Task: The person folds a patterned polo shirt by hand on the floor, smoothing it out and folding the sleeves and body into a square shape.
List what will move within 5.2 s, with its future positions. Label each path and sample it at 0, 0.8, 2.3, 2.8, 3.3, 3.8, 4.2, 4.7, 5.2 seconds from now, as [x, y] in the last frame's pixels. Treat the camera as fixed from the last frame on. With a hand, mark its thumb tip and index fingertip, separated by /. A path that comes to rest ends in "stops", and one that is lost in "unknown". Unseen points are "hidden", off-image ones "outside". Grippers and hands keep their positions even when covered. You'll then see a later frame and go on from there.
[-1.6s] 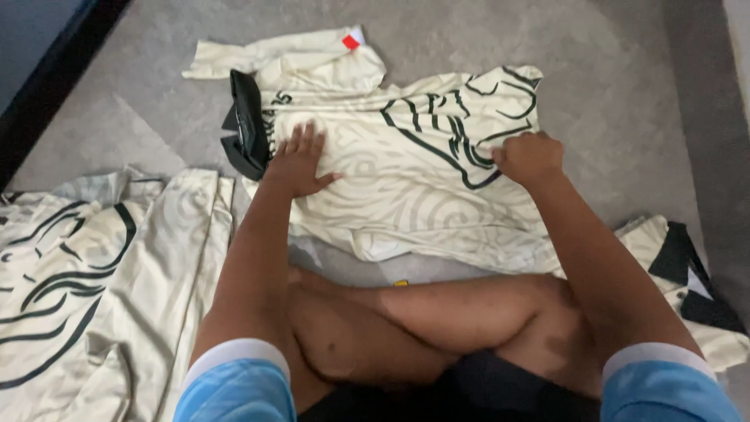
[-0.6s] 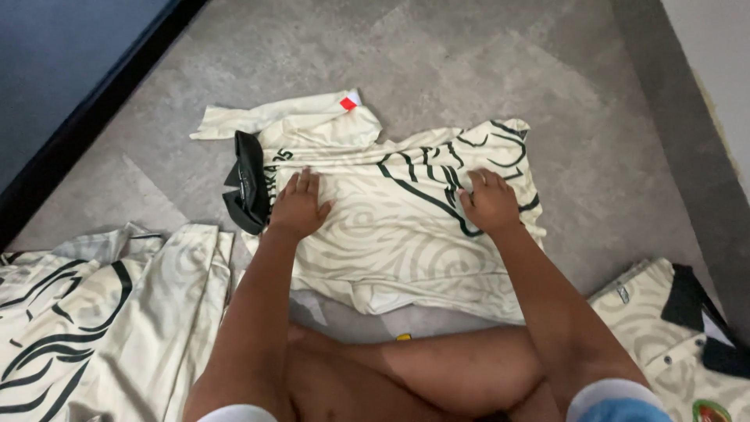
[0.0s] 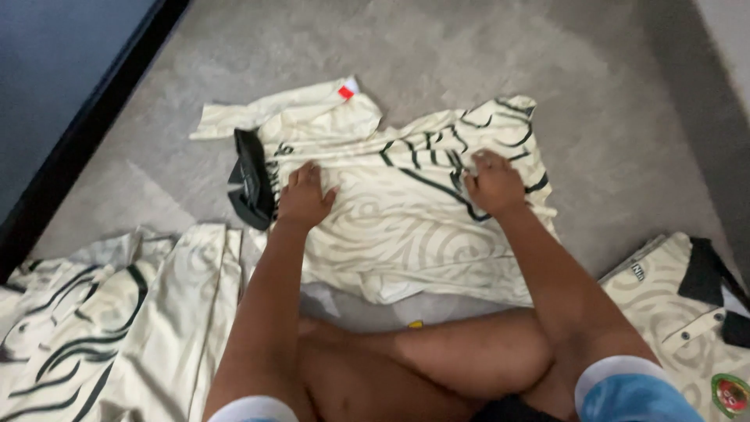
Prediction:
cream patterned long-sleeve polo shirt: [393, 202] [388, 200] [401, 146] [409, 144] [410, 146] [407, 146] [408, 145] [406, 148] [404, 150]
left hand: [337, 188]/[315, 168] [331, 162]/[313, 147] [310, 244]/[280, 196] [284, 270]/[283, 218] [285, 287]/[301, 247] [288, 261]/[293, 248] [282, 259]/[296, 247] [293, 260]/[303, 249] [288, 279]/[289, 263]
right hand: [465, 176]/[474, 158] [468, 159]/[473, 140] [499, 201]/[512, 168] [522, 212]/[534, 177] [511, 293]/[486, 254] [547, 240]/[530, 219] [507, 267]/[510, 261] [502, 277]/[496, 284] [539, 320]/[509, 308]

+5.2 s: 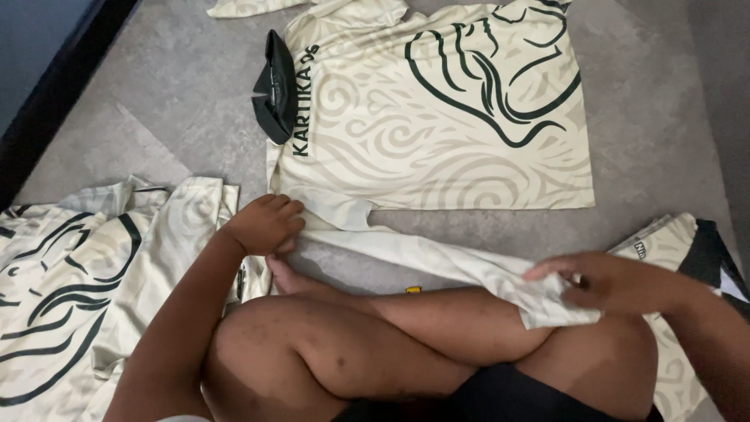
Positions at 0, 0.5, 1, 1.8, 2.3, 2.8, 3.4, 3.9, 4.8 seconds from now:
left hand: [292, 242]/[294, 225] [290, 238]/[289, 228] [292, 245]/[288, 229] [295, 229]/[288, 218] [298, 219]/[290, 213] [298, 214]/[290, 212] [295, 201]/[281, 188] [282, 198]/[265, 206] [322, 175]/[323, 152]
right hand: [555, 293]/[523, 280] [517, 364]/[485, 361] [507, 395]/[508, 390] [439, 290]/[429, 261] [413, 37]/[424, 28] [380, 122]/[388, 121] [363, 118]/[369, 131] [370, 205]/[379, 207] [357, 29]/[363, 45]

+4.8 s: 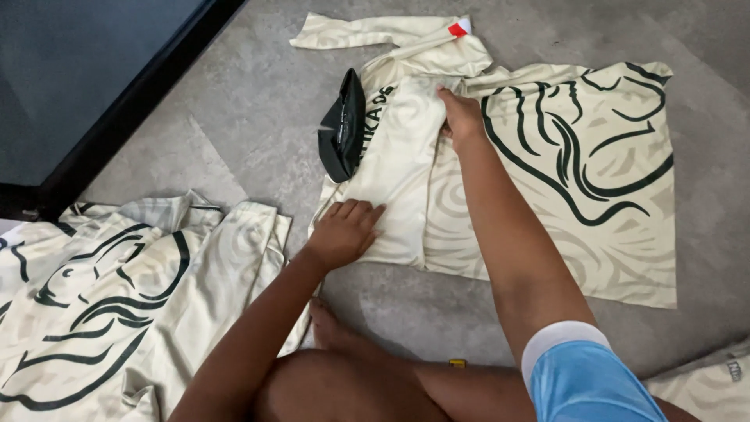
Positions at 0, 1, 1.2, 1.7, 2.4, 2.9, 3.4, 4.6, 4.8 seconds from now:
cream patterned long-sleeve polo shirt: [495, 170] [485, 171] [489, 179] [495, 180] [493, 179] [497, 177] [495, 181] [502, 183] [505, 196]
left hand: [378, 232]/[382, 208] [375, 263]/[380, 242] [363, 265]/[372, 245] [361, 269]/[371, 245] [351, 266]/[365, 254] [336, 258]/[356, 254] [346, 268]/[350, 257] [312, 270]/[330, 262] [304, 299]/[318, 286]
right hand: [437, 86]/[438, 99] [525, 86]/[525, 75] [552, 159]/[554, 161] [643, 249]/[618, 261] [595, 259]/[611, 231] [602, 266]/[614, 248] [562, 301]/[557, 260] [623, 303]/[618, 293] [624, 332]/[621, 325]

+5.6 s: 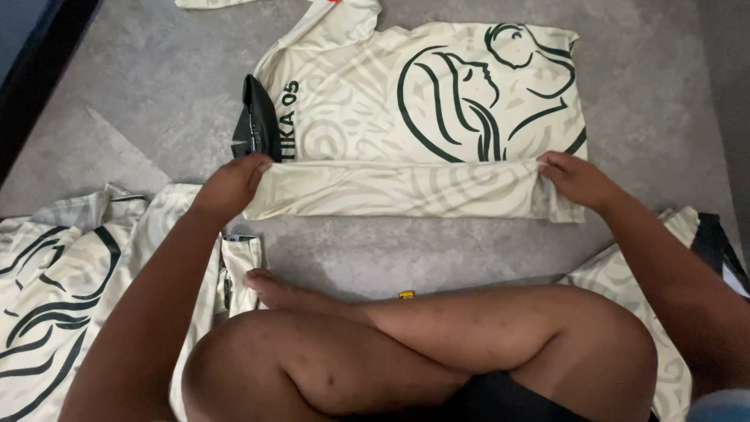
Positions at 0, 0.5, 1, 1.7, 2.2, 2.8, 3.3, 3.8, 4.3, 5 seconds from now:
cream patterned long-sleeve polo shirt: [412, 127] [414, 127] [415, 124] [417, 124] [424, 122] stops
left hand: [265, 165]/[269, 157] [271, 171]/[267, 163] [272, 158]/[264, 159] [335, 204]/[331, 163] [275, 198]/[263, 196] [258, 170]/[262, 184] [261, 155]/[263, 166] [233, 131]/[236, 162] [225, 161]/[220, 166] [308, 189]/[302, 157]
right hand: [541, 166]/[535, 167] [569, 176]/[564, 171] [580, 145]/[590, 146] [519, 185]/[516, 151] [538, 183]/[540, 147] [538, 185]/[542, 149] [538, 183]/[542, 147] [539, 182]/[541, 147] [538, 181]/[542, 146] [537, 190]/[542, 146]

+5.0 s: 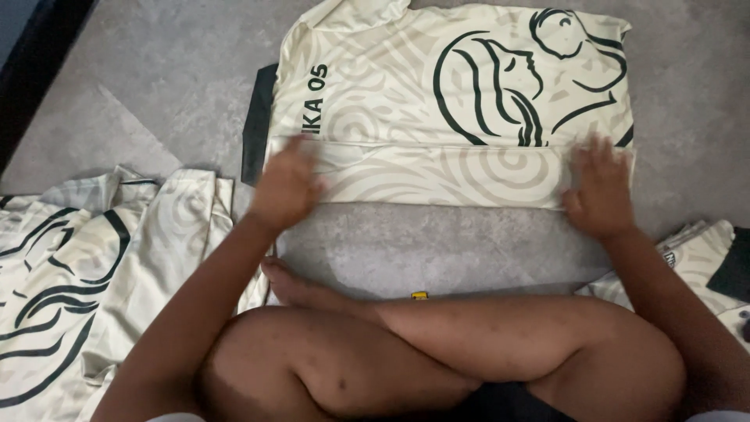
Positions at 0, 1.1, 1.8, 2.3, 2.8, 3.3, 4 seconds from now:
cream patterned long-sleeve polo shirt: [450, 111] [458, 107] [450, 116] [447, 156] [441, 166] [437, 161] [420, 163]
left hand: [326, 179]/[320, 145] [289, 194]/[312, 174] [255, 199]/[280, 174] [274, 232]/[285, 215] [303, 241]/[294, 194] [347, 110]/[342, 85] [362, 70]/[356, 53]
right hand: [566, 192]/[575, 146] [582, 214]/[585, 188] [590, 209]/[593, 190] [572, 243]/[575, 214] [540, 247]/[547, 201] [458, 86]/[459, 70] outside/[353, 6]

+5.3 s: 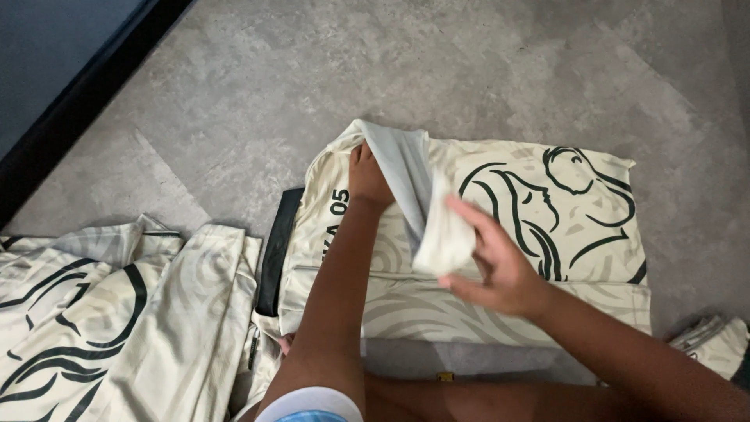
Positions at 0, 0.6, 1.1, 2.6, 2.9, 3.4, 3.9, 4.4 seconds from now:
left hand: [398, 170]/[395, 148] [388, 165]/[382, 148] [346, 131]/[360, 133] [386, 162]/[381, 160] [376, 167]/[373, 149] [384, 132]/[384, 126] [384, 134]/[385, 120] [366, 139]/[364, 131]
right hand: [440, 287]/[454, 201] [572, 173]/[748, 138] [519, 318]/[524, 300] [553, 234]/[547, 226] [584, 170]/[577, 176] [584, 159]/[585, 165] [584, 164]/[612, 147] [580, 172]/[592, 150]

